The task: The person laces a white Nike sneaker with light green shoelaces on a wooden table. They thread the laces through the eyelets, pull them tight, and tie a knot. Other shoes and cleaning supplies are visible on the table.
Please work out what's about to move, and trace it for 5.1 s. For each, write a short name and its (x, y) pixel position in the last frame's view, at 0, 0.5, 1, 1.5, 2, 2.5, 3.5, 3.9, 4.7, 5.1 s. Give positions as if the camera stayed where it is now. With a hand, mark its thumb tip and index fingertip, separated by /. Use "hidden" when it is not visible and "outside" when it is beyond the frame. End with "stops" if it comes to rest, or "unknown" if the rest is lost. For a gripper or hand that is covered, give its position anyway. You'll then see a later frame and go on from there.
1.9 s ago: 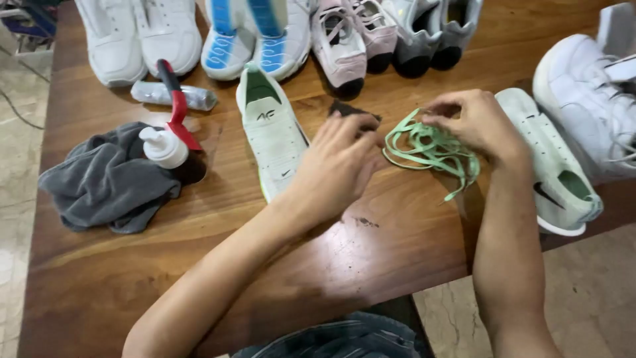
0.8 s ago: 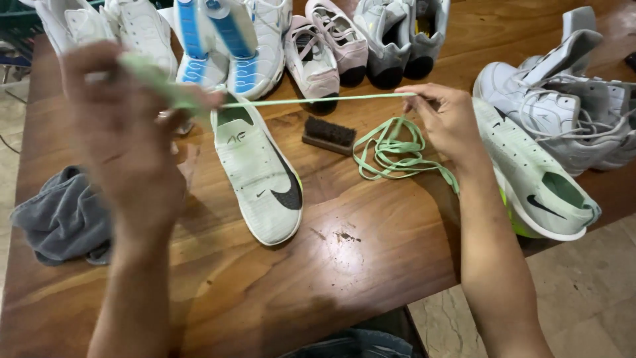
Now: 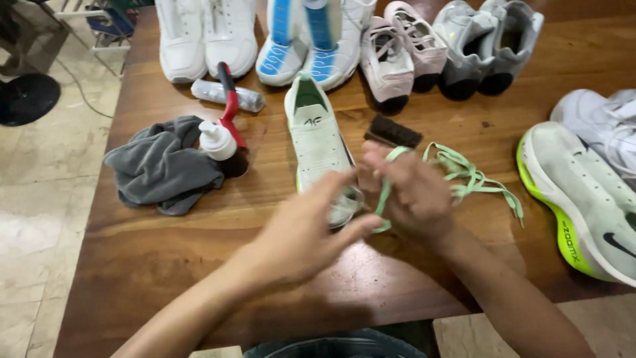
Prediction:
white Nike sneaker with neon green sole: (321, 149) (321, 149) (321, 149) (325, 166) (323, 182) stops
light green shoelace: (386, 189) (300, 187) (287, 237) (277, 247) (274, 249) (276, 252) (275, 250) (274, 249) (278, 252) (278, 252)
left hand: (370, 216)/(361, 174) (291, 179)/(298, 199) (292, 223)/(286, 214) (339, 138)/(326, 142) (348, 181)/(342, 163) (344, 188)/(339, 161) (332, 204)/(332, 172) (331, 205)/(334, 170) (330, 209)/(331, 174) (333, 209)/(339, 137)
right hand: (386, 180)/(378, 158) (485, 111)/(478, 85) (443, 120)/(446, 103) (356, 178)/(352, 170) (346, 199)/(346, 194) (343, 200)/(339, 196) (341, 198)/(339, 195) (338, 201)/(336, 199) (341, 200)/(339, 196) (344, 202)/(340, 198)

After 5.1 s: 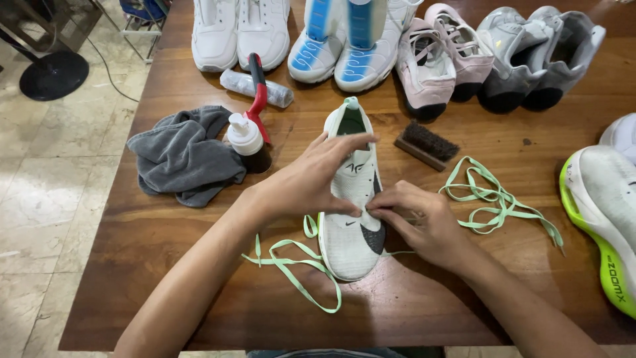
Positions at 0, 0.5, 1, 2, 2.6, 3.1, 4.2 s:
left hand: (359, 219)/(372, 142) (355, 211)/(361, 205) (282, 225)/(291, 213) (312, 218)/(312, 216) (313, 220)/(311, 219) (321, 222)/(319, 220) (333, 222)/(328, 219)
right hand: (371, 212)/(368, 208) (356, 232)/(358, 197) (385, 196)/(384, 191) (355, 221)/(346, 200) (337, 174)/(354, 169) (337, 205)/(336, 172) (350, 222)/(343, 219)

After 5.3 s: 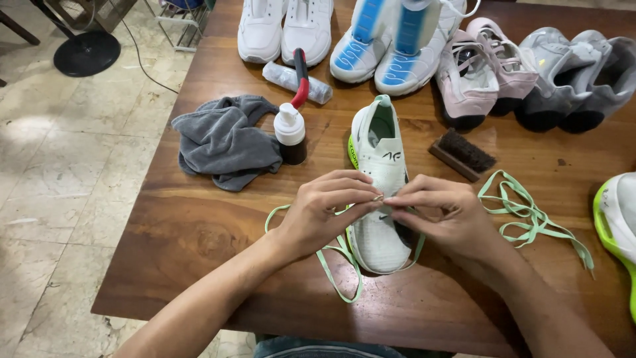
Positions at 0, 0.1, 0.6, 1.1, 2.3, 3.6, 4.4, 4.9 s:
white Nike sneaker with neon green sole: (380, 186) (380, 186) (380, 186) (380, 186) (399, 156) (385, 150) (382, 155) (385, 179)
light green shoelace: (338, 244) (338, 243) (337, 243) (343, 248) (398, 218) (409, 209) (441, 196) (453, 211)
left hand: (378, 202)/(381, 201) (379, 202)/(381, 201) (376, 201)/(377, 193) (383, 207)/(386, 198) (387, 204)/(370, 148) (373, 192)/(349, 137) (374, 189)/(362, 144) (365, 186)/(390, 189)
right hand: (387, 216)/(386, 203) (383, 220)/(384, 200) (387, 204)/(383, 195) (379, 208)/(379, 203) (555, 128)/(540, 136) (412, 193)/(413, 210) (444, 189)/(456, 200) (491, 193)/(477, 205)

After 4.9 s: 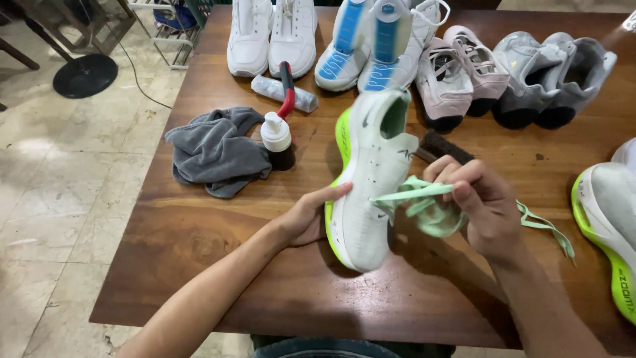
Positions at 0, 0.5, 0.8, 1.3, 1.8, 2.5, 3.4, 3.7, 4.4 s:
white Nike sneaker with neon green sole: (368, 179) (361, 195) (363, 194) (370, 194) (375, 202) (375, 203) (386, 200) (380, 195) (388, 189)
light green shoelace: (427, 204) (408, 184) (382, 200) (383, 215) (384, 218) (396, 215) (411, 201) (406, 196) (414, 192)
left hand: (349, 186)/(375, 189) (335, 198)/(343, 165) (351, 228)/(351, 202) (359, 216)/(363, 213) (358, 220)/(354, 212) (361, 235)/(347, 225) (374, 234)/(376, 182) (379, 180)/(372, 155) (384, 159)/(386, 139)
right hand: (459, 185)/(450, 197) (413, 172)/(421, 161) (366, 224)/(369, 209) (374, 236)/(382, 217) (373, 229)/(373, 221) (387, 214)/(389, 212) (418, 166)/(414, 164) (393, 218)/(396, 198) (389, 220)/(390, 199)

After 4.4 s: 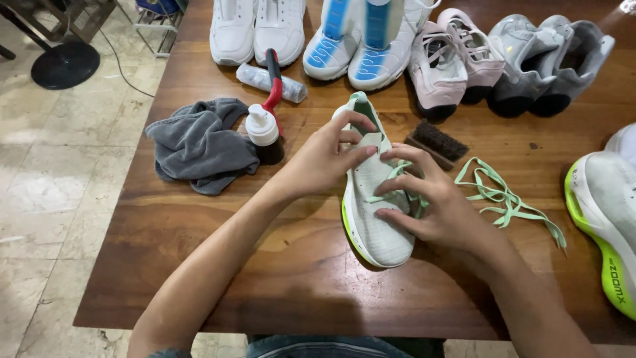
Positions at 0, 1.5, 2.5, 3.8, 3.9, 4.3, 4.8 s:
white Nike sneaker with neon green sole: (376, 182) (360, 173) stops
light green shoelace: (402, 185) (388, 190) (377, 192) (398, 187) (399, 186) (404, 196) (404, 196)
left hand: (371, 150)/(373, 129) (362, 205)/(358, 191) (357, 204)/(344, 196) (353, 213)/(349, 195) (354, 214)/(354, 190) (362, 186)/(361, 135) (352, 149)/(345, 141)
right hand: (377, 214)/(377, 192) (380, 194)/(386, 185) (375, 191)/(376, 187) (422, 156)/(419, 156) (432, 152)/(429, 153) (412, 156)/(398, 140) (379, 154)/(376, 132)

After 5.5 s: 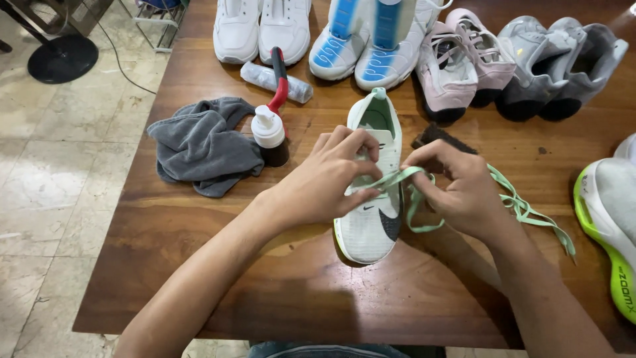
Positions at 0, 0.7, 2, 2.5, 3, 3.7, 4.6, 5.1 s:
light green shoelace: (407, 187) (398, 212) (384, 217) (386, 212) (399, 205) (416, 168) (447, 93) (436, 103)
left hand: (376, 193)/(374, 180) (389, 184)/(406, 149) (376, 194)/(388, 182) (365, 197)/(370, 193) (380, 186)/(388, 175) (428, 143)/(422, 111) outside outside
right hand: (411, 172)/(407, 162) (388, 201)/(380, 189) (379, 200)/(381, 192) (385, 190)/(385, 179) (395, 180)/(396, 173) (420, 136)/(428, 122) outside outside

